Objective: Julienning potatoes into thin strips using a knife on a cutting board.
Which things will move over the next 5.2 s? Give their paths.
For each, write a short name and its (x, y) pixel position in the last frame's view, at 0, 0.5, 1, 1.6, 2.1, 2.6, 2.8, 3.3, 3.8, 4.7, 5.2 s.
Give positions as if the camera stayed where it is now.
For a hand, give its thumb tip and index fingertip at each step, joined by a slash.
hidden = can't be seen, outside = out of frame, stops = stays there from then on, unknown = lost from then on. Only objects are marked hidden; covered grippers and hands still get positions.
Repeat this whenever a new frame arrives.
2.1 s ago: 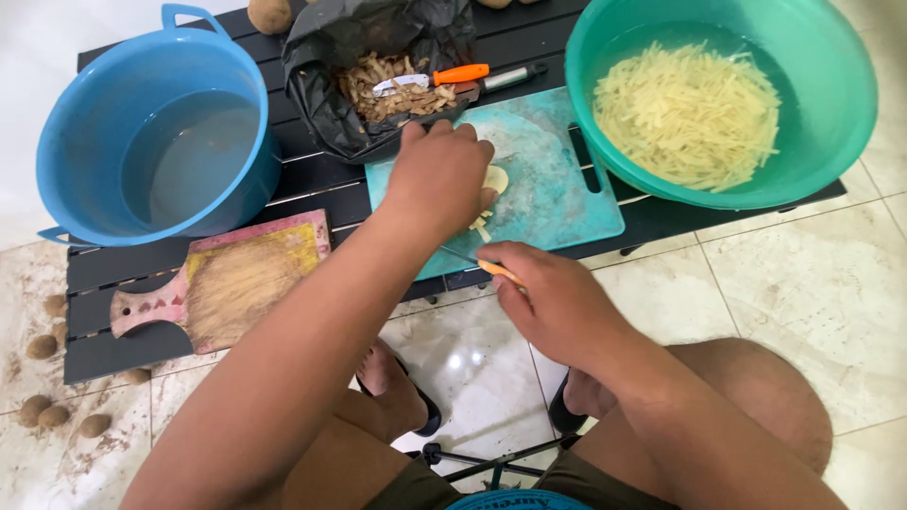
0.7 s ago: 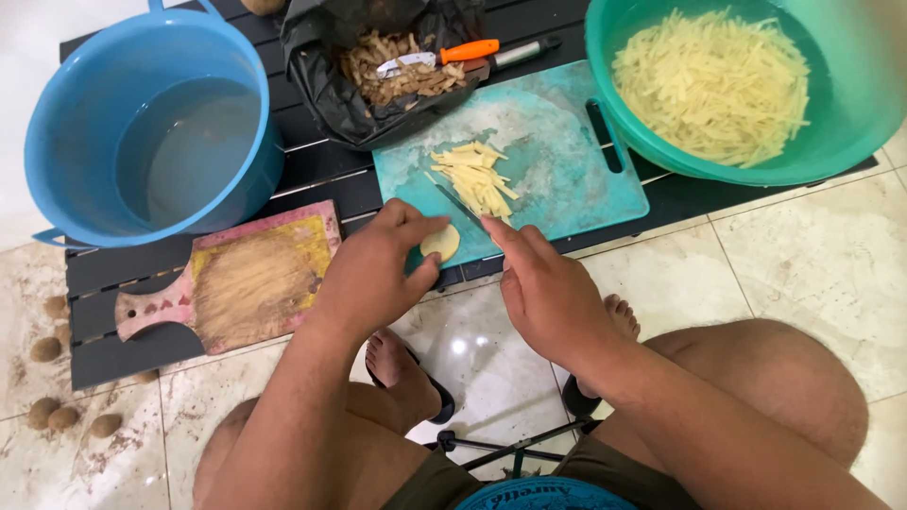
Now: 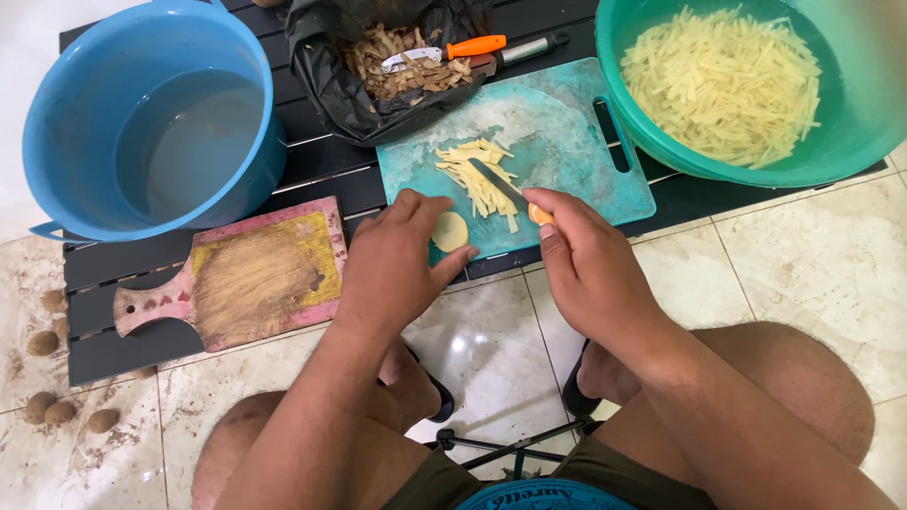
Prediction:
orange-handled kitchen knife: (516, 195) (479, 220) (476, 229) (475, 238) (473, 238) (469, 222) (471, 226) (467, 229) (476, 220) (459, 224) (475, 230)
left hand: (466, 252)/(449, 208) (461, 247)/(432, 209) (459, 239)/(437, 209) (455, 245)/(434, 211) stops
right hand: (551, 224)/(521, 187) (517, 290)/(489, 232) (520, 296)/(488, 242) (516, 307)/(483, 246) (513, 306)/(481, 245) (502, 288)/(479, 229) (511, 296)/(482, 238) (505, 296)/(477, 241) (514, 290)/(489, 230) (489, 287)/(467, 231) (514, 298)/(486, 240)

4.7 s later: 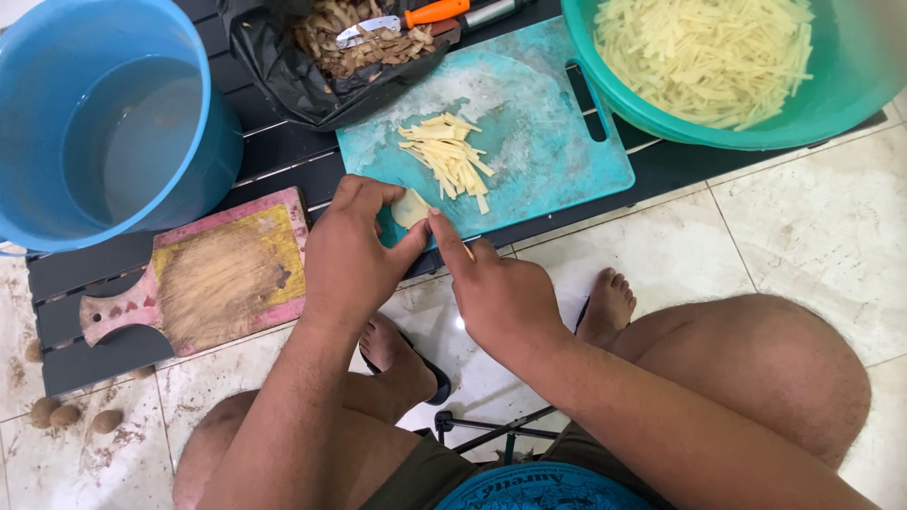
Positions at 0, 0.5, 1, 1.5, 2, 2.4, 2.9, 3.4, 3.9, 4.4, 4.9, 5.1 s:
orange-handled kitchen knife: (428, 208) (444, 214) (436, 218) (437, 203) (443, 197) (427, 217) (439, 202) (439, 220) (436, 223) (428, 216) (422, 207) (421, 209)
left hand: (425, 228)/(399, 200) (423, 229)/(397, 199) (425, 227)/(400, 198) (425, 229)/(399, 199) (414, 197)/(398, 194) (384, 212)/(384, 199) (414, 225)/(414, 211) (433, 233)/(394, 201) (426, 235)/(393, 205) stops
right hand: (465, 273)/(436, 216) (490, 284)/(456, 224) (483, 287)/(449, 230) (475, 271)/(448, 210) (491, 262)/(458, 203) (480, 272)/(439, 218) (494, 264)/(457, 211) (493, 280)/(451, 225) (488, 287)/(451, 233) (477, 278)/(444, 229) (471, 267)/(434, 217) (474, 272)/(438, 222)

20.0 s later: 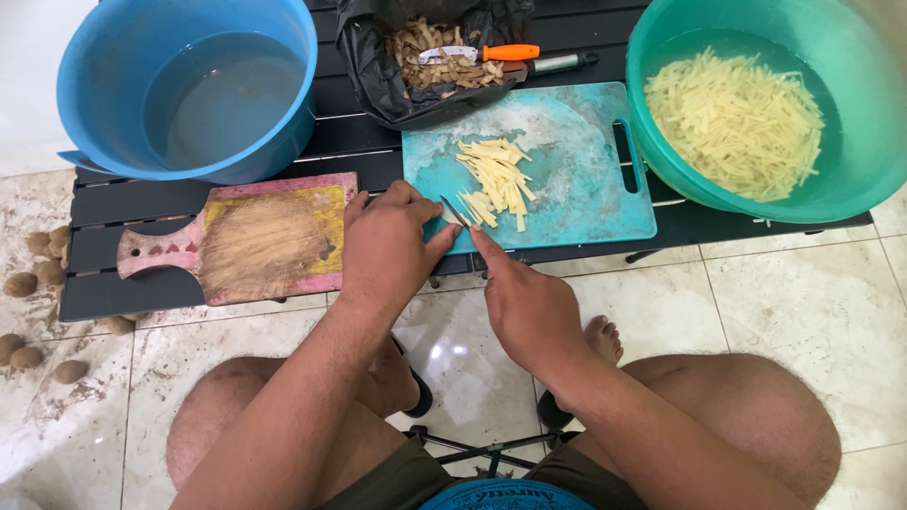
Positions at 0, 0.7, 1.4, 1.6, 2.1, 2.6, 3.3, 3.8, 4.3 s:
orange-handled kitchen knife: (463, 221) (465, 227) (466, 223) (464, 227) (460, 215) (463, 227) (465, 222) (459, 227) (488, 222)
left hand: (455, 231)/(442, 210) (450, 230)/(440, 208) (449, 226)/(437, 210) (449, 226)/(439, 211) (448, 226)/(439, 212) (443, 224)/(434, 211) (441, 223)/(437, 211) stops
right hand: (495, 280)/(473, 231) (498, 285)/(472, 236) (500, 282)/(474, 232) (500, 283)/(471, 236) (493, 270)/(471, 220) (498, 283)/(472, 234) (500, 278)/(476, 231) (497, 280)/(469, 236) (511, 254)/(488, 215)

